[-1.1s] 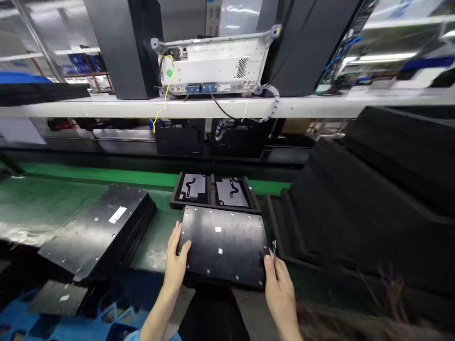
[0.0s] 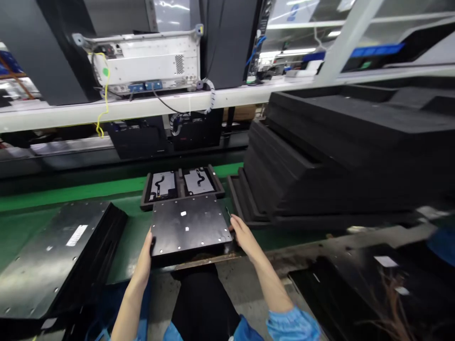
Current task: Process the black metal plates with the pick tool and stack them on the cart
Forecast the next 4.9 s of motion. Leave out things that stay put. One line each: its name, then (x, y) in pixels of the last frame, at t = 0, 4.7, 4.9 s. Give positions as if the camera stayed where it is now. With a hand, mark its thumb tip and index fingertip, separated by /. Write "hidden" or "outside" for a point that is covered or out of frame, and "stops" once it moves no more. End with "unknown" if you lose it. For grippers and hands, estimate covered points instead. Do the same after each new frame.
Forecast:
stack of black metal plates: (190, 227) outside outside
left hand: (151, 232)/(155, 226) outside unknown
right hand: (228, 218)/(227, 213) outside outside

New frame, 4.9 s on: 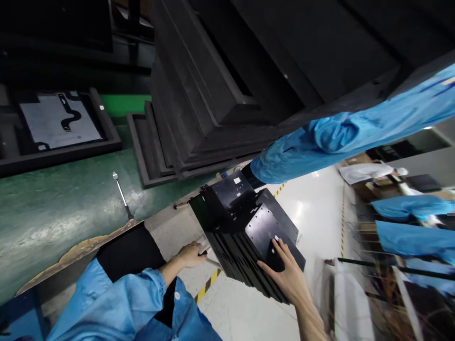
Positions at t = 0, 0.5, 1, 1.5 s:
right hand: (260, 260)/(272, 239) (266, 253)/(276, 235) (276, 233)/(281, 221) (279, 216)/(279, 213)

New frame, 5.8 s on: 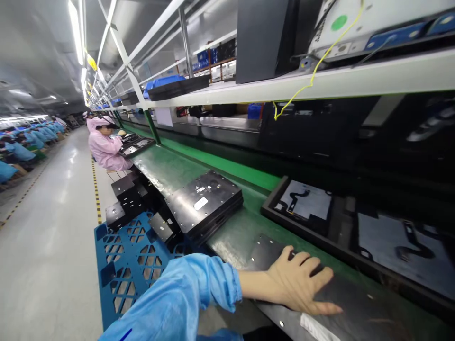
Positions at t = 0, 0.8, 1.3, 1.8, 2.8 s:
black metal plate with one white label: (327, 303) (313, 302) (310, 300) (307, 303) (329, 286)
left hand: (347, 318)/(330, 272) (354, 303)/(344, 275) (355, 311)/(348, 280) (296, 339)/outside (346, 303)/(340, 292)

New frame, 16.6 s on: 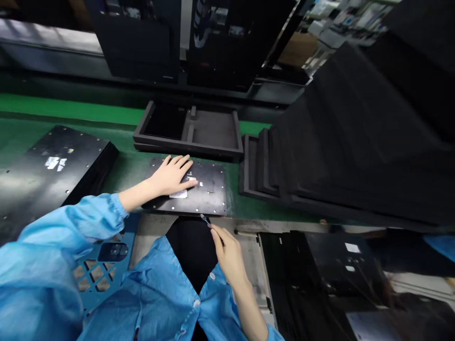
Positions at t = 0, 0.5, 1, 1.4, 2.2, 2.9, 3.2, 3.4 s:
metal pick tool: (207, 223) (206, 222) (205, 219) (210, 221) (175, 195) (240, 175) (291, 160) (339, 145)
black metal plate with several stickers: (186, 187) (188, 187) (186, 188) (185, 187) (176, 167) (181, 176) (182, 187) (182, 190)
thin panel with flex cable: hidden hidden hidden hidden (185, 186) (199, 221) (293, 206) (256, 140)
left hand: (196, 185)/(194, 165) (200, 172)/(195, 162) (200, 171)/(194, 161) (185, 214)/(203, 193) (181, 176)/(204, 168) (183, 188)/(201, 183) (182, 213)/(196, 206) (187, 217)/(193, 197)
right hand: (215, 232)/(208, 226) (208, 232)/(204, 225) (205, 230)/(202, 223) (215, 227)/(208, 222) (185, 205)/(184, 188) (230, 235)/(215, 225) (316, 215)/(323, 203) (277, 142)/(282, 136)

